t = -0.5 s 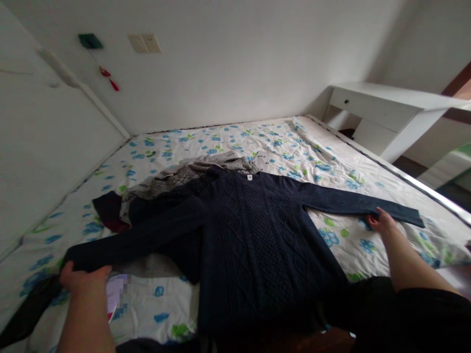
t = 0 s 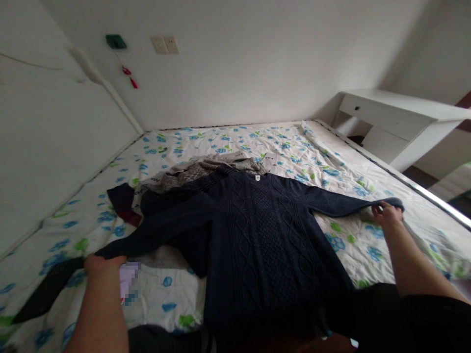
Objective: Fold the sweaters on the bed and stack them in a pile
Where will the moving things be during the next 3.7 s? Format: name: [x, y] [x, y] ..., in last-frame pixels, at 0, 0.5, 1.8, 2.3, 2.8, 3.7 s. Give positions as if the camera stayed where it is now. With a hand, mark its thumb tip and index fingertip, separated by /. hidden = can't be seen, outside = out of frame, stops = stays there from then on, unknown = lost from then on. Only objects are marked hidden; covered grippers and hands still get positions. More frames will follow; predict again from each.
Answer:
right hand: [382, 199]/[386, 197] [333, 240]/[336, 243] [389, 191]/[391, 187] unknown

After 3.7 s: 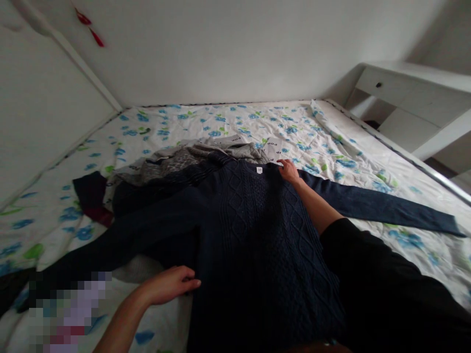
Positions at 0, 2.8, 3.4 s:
navy cable-knit sweater: [261, 245] [268, 256] [266, 250]
left hand: [202, 283]/[187, 293] [167, 163]/[156, 155] [204, 226]/[204, 214]
right hand: [280, 168]/[277, 162] [310, 236]/[298, 226] [313, 220]/[311, 212]

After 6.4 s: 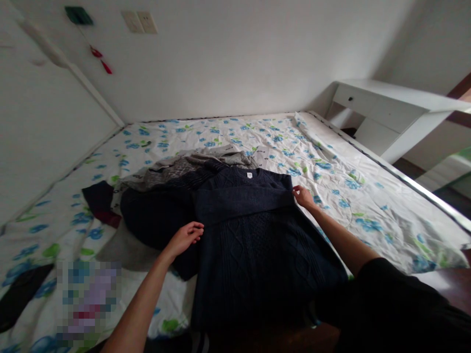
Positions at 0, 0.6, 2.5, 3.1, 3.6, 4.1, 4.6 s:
navy cable-knit sweater: [256, 235] [255, 233] [265, 245] [265, 269] [267, 255] [259, 247] [256, 246]
left hand: [207, 230]/[204, 228] [205, 229]/[202, 228] [187, 238]/[188, 229] [215, 245]/[208, 245] [196, 228]/[193, 224] [208, 258]/[219, 238] [227, 262]/[236, 259]
right hand: [293, 192]/[292, 190] [283, 184]/[282, 182] [321, 217]/[321, 212] [306, 227]/[314, 222] [308, 211]/[308, 204] [308, 231]/[299, 221] [293, 249]/[286, 247]

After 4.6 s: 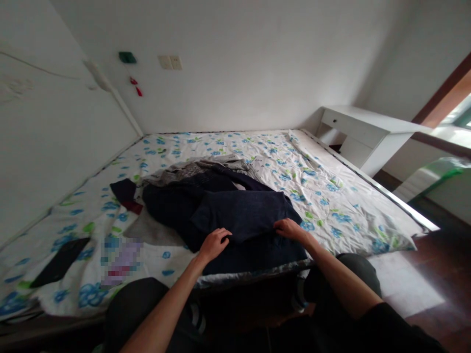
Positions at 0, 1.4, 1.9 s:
left hand: [227, 239]/[234, 237] [204, 236]/[199, 238] [212, 210]/[207, 213]
right hand: [279, 232]/[274, 232] [299, 239]/[306, 235] [282, 209]/[288, 213]

